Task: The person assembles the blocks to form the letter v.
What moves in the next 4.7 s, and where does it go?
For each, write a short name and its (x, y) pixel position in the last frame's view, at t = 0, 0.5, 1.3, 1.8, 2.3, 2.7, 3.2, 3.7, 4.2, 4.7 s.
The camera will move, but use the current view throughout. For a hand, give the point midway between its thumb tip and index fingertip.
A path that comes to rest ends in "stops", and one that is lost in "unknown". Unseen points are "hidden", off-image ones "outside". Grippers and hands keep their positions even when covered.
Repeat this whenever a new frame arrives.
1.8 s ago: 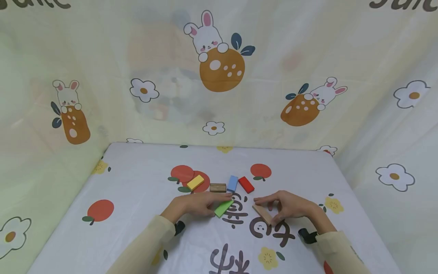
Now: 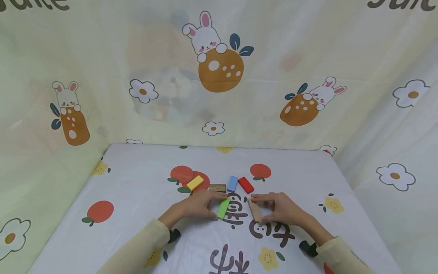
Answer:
light wooden block: (255, 210) (244, 207) (239, 210) stops
right hand: (260, 208) (249, 206) (246, 208) stops

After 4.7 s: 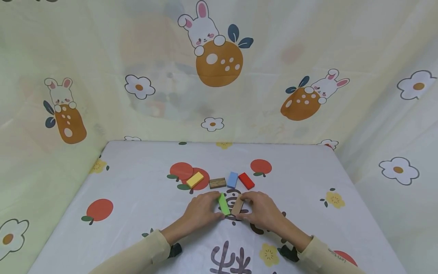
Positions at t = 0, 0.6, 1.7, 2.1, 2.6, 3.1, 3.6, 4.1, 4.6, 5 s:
left hand: (230, 203) (231, 203) (244, 216) (244, 220) (244, 221) unknown
right hand: (245, 206) (245, 205) (248, 205) (247, 206) (248, 205) (251, 200) (257, 184) (255, 178) stops

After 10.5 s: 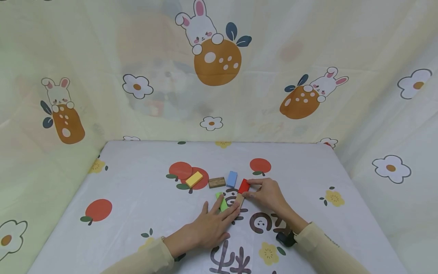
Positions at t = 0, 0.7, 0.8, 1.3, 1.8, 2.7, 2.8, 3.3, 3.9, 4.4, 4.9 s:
right hand: (252, 186) (251, 186) (251, 186) (252, 184) (246, 179) (239, 177) stops

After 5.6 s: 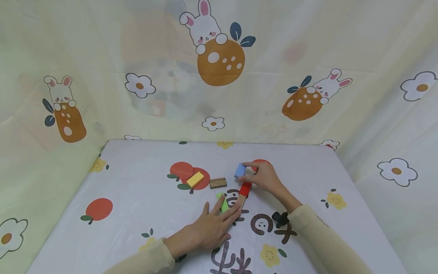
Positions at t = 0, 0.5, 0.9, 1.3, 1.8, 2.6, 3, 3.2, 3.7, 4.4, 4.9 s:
blue block: (240, 170) (248, 167) (251, 168) (252, 171) stops
right hand: (248, 171) (255, 167) (258, 168) (259, 170) stops

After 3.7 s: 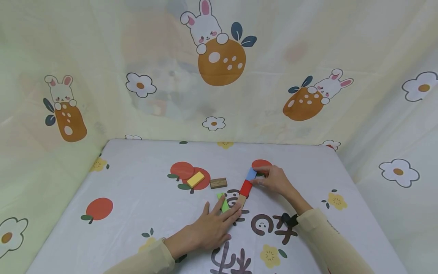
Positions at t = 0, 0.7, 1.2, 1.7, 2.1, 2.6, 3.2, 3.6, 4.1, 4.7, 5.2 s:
right hand: (259, 174) (259, 174) (259, 174) (259, 174) (259, 173) (251, 183) (249, 189) stops

